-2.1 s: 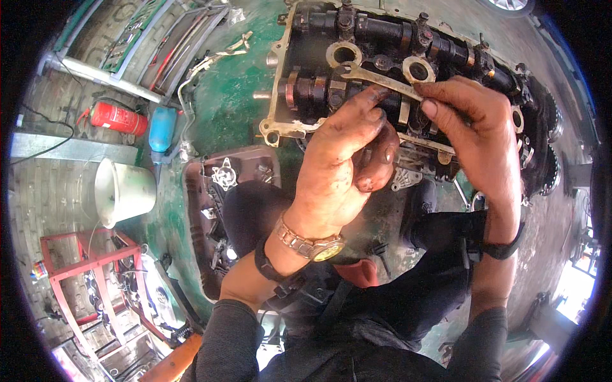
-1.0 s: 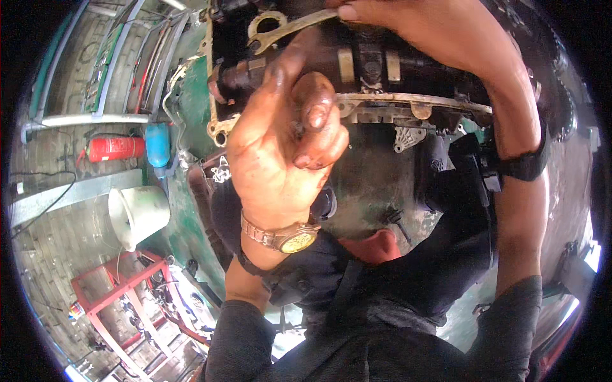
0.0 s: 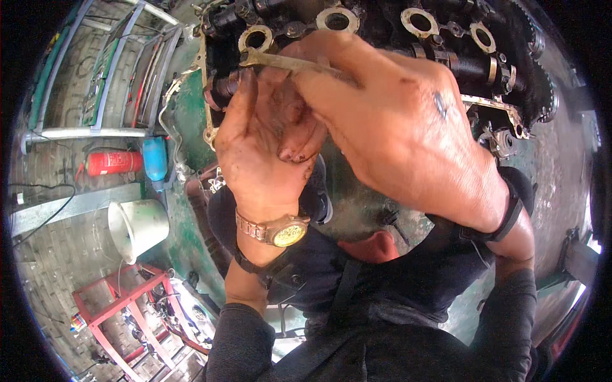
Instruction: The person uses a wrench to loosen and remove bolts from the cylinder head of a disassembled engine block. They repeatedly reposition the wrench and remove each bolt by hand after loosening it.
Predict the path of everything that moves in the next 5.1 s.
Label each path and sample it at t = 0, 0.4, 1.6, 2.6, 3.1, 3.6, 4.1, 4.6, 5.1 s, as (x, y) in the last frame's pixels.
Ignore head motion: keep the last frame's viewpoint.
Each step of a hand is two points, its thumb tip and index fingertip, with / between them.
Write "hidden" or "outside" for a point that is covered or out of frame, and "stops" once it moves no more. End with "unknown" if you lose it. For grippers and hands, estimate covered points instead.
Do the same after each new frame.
metal open-end wrench: (298, 65) (266, 69) (294, 40) (297, 53) (299, 66) (285, 72) (296, 63) (298, 60) (308, 48)
left hand: (240, 84)/(277, 60) (277, 100)/(303, 74) (300, 82)/(313, 46) (285, 79)/(304, 52) (280, 74)/(309, 52) (283, 80)/(313, 64) (285, 77)/(314, 62) (296, 86)/(321, 53) (298, 81)/(324, 50)
right hand: (339, 109)/(316, 86) (300, 160)/(301, 128) (355, 32)/(330, 22) (358, 83)/(334, 54) (363, 119)/(327, 73) (353, 138)/(317, 83) (378, 90)/(337, 64) (377, 73)/(343, 52) (395, 53)/(364, 37)

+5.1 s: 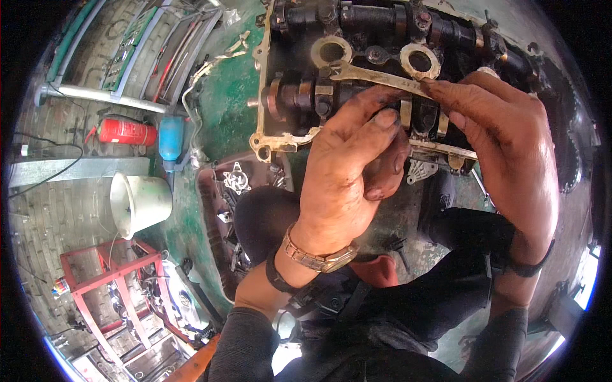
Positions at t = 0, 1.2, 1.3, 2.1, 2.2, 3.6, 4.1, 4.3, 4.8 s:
metal open-end wrench: (390, 81) (378, 88) (371, 94) (359, 94) (359, 94) (362, 99) (363, 106) stops
left hand: (379, 117)/(403, 88) (381, 110)/(400, 82) (378, 109)/(395, 86) (361, 104)/(397, 98) (361, 104)/(398, 98) (337, 129)/(382, 107) (369, 128)/(394, 115) (371, 124)/(393, 118) (383, 117)/(402, 114)
right hand: (468, 113)/(444, 87) (443, 118)/(422, 95) (432, 133)/(411, 108) (412, 160)/(391, 110) (412, 161)/(391, 111) (422, 176)/(400, 105) (421, 189)/(389, 116) (422, 189)/(391, 118) (428, 180)/(400, 113)

